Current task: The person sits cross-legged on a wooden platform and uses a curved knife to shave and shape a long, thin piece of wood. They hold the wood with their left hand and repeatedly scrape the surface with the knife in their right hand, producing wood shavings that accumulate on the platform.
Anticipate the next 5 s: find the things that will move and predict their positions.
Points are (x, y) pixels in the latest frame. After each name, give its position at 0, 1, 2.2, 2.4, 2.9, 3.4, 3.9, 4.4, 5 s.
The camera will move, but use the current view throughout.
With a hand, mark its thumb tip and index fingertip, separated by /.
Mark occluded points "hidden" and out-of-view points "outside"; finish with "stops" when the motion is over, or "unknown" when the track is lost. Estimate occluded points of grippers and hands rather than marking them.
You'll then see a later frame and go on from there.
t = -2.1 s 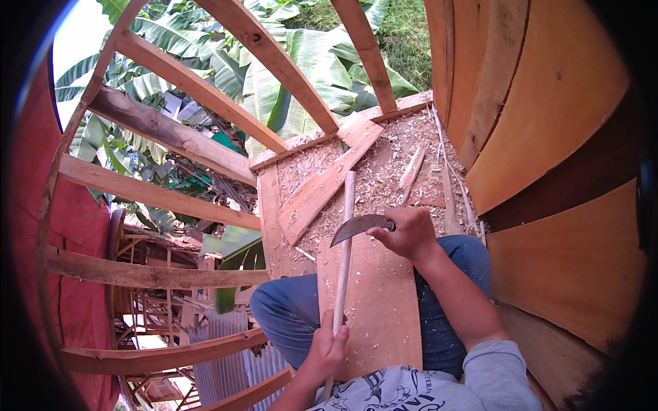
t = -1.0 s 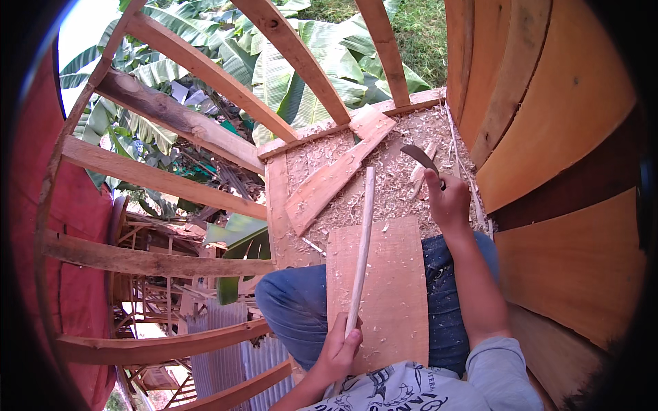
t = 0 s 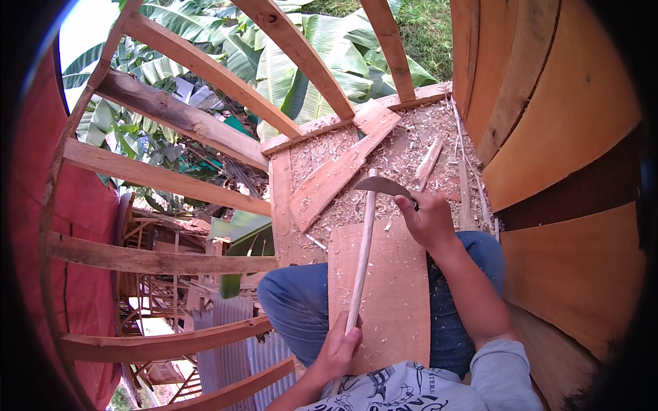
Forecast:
curved knife: (392, 187) (377, 200) (381, 201) (380, 198) (418, 166) (391, 211) (375, 260) (392, 285) (383, 315)
long thin piece of wood with bark edge: (363, 263) (355, 261) (363, 261) (355, 260) (382, 262) (365, 259) (357, 251) (377, 304) (382, 311)
left hand: (357, 327)/(360, 325) (352, 323)/(356, 321) (353, 327)/(358, 325) (349, 328)/(356, 325) (360, 338)/(365, 335) (351, 327)/(353, 324) (327, 332)/(328, 321) (336, 361)/(339, 348) (338, 357)/(341, 346)
right hand: (387, 207)/(404, 215) (377, 219)/(395, 223) (378, 224)/(398, 223) (376, 220)/(394, 222) (421, 181)/(425, 210) (388, 226)/(416, 225) (378, 261)/(410, 252) (392, 293)/(418, 291) (390, 308)/(414, 305)

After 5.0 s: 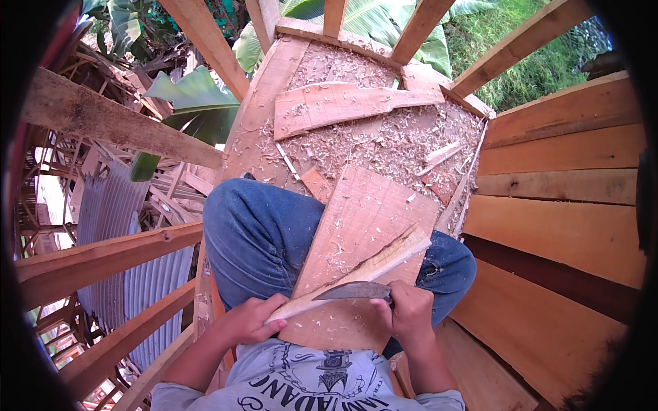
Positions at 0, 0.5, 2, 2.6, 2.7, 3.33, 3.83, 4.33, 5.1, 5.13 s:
curved knife: (365, 290) (365, 288) (383, 274) (366, 284) (415, 242) (358, 293) (372, 281) (382, 276) (416, 242) (414, 241)
long thin piece of wood with bark edge: (353, 279) (353, 279) (353, 278) (351, 278) (353, 272) (353, 277) (353, 274) (355, 273) (357, 266) (357, 266)
right hand: (381, 286)/(402, 291) (380, 285)/(401, 290) (391, 278)/(409, 287) (398, 273)/(408, 281) (411, 264)/(420, 274) (387, 282)/(405, 289) (391, 281)/(408, 285) (393, 284)/(410, 294) (400, 265)/(421, 276) (398, 265)/(419, 275)

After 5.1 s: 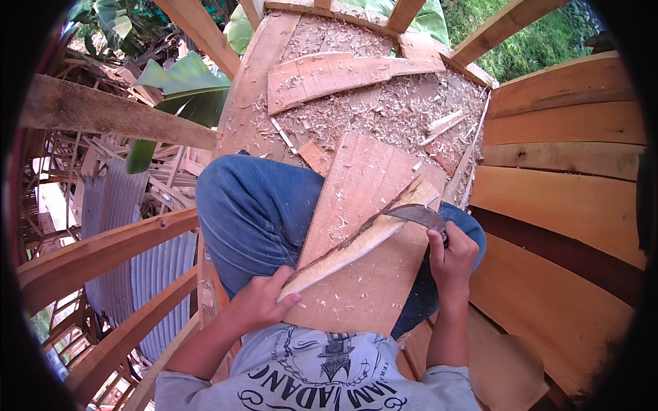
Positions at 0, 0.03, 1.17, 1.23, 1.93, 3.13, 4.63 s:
curved knife: (424, 216) (422, 215) (378, 256) (365, 269) (421, 231) (487, 198) (383, 266)
right hand: (407, 240)/(430, 251) (405, 240)/(427, 251) (397, 253)/(415, 260) (405, 249)/(421, 256) (418, 245)/(423, 253) (451, 225)/(450, 243) (383, 280)/(406, 291)

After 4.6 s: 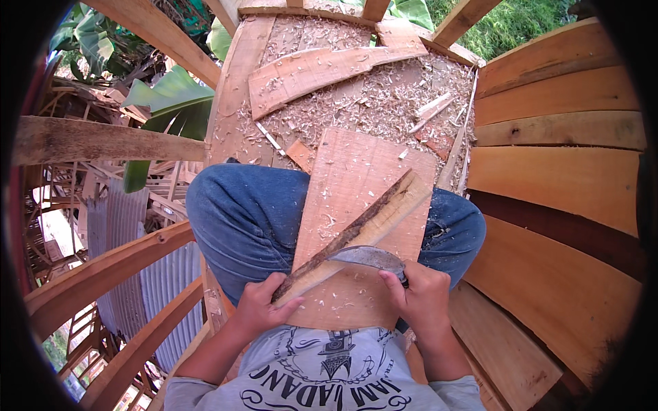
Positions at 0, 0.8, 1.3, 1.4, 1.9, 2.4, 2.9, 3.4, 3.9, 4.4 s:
curved knife: (378, 259) (386, 225) (376, 246) (377, 237) (520, 181) (377, 232) (471, 189) (362, 236) (506, 155) (374, 211)
long thin piece of wood with bark edge: (354, 239) (345, 229) (351, 233) (344, 230) (348, 228) (346, 224) (347, 229) (339, 218) (350, 237) (332, 222)
right hand: (380, 274)/(405, 282) (405, 231)/(432, 243) (382, 260)/(414, 270) (379, 253)/(414, 262) (506, 198)/(502, 223) (379, 244)/(424, 253) (466, 206)/(479, 228) (366, 248)/(410, 251) (484, 175)/(487, 203) (374, 231)/(412, 240)

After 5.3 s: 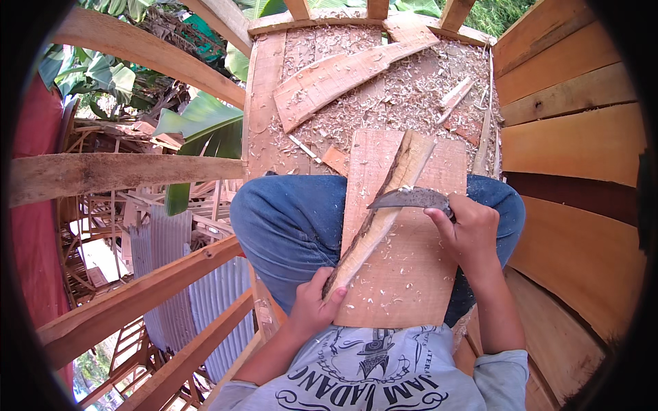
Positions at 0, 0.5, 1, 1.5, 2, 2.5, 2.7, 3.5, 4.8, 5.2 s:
curved knife: (419, 198) (379, 266) (421, 202) (386, 252) (394, 227) (380, 259) (390, 253) (436, 168) (401, 236) (435, 227)
long thin piece of wood with bark edge: (380, 216) (390, 222) (385, 219) (385, 220) (385, 218) (385, 219) (383, 220) (378, 217) (366, 215) (398, 221)
left hand: (347, 289)/(337, 276) (348, 293)/(338, 276) (348, 292)/(338, 277) (347, 293)/(338, 276) (345, 291)/(336, 275) (346, 294)/(337, 278) (345, 294)/(336, 277) (347, 290)/(334, 276) (343, 290)/(329, 280) (356, 300)/(337, 284)
right hand: (422, 217)/(453, 224) (402, 254)/(434, 251) (422, 224)/(452, 225) (408, 240)/(438, 237) (406, 241)/(431, 233) (398, 262)/(424, 251) (405, 261)/(432, 256) (432, 202)/(456, 209) (408, 253)/(428, 256) (436, 244)/(465, 256)

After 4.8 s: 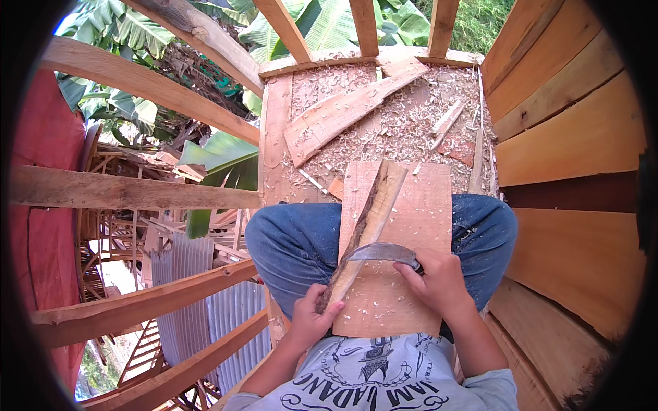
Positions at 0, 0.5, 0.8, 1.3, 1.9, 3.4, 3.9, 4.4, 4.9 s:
curved knife: (391, 253) (418, 241) (456, 206) (485, 191) (457, 207) (509, 188) (402, 252) (426, 233) (406, 273)
long thin piece of wood with bark edge: (363, 236) (389, 239) (390, 239) (399, 254) (392, 243) (389, 249) (376, 235) (386, 241) (405, 251)
left hand: (342, 303)/(331, 295) (352, 311)/(335, 296) (354, 321)/(337, 306) (358, 332)/(342, 317) (359, 327)/(346, 313) (353, 326)/(347, 320) (354, 317)/(345, 309) (359, 323)/(350, 315) (367, 331)/(355, 314)
right hand: (397, 267)/(418, 270) (419, 257)/(450, 267) (464, 215)/(486, 232) (480, 209)/(497, 233) (472, 213)/(495, 231) (498, 202)/(505, 223) (399, 273)/(430, 276) (431, 255)/(455, 261) (428, 267)/(458, 270)

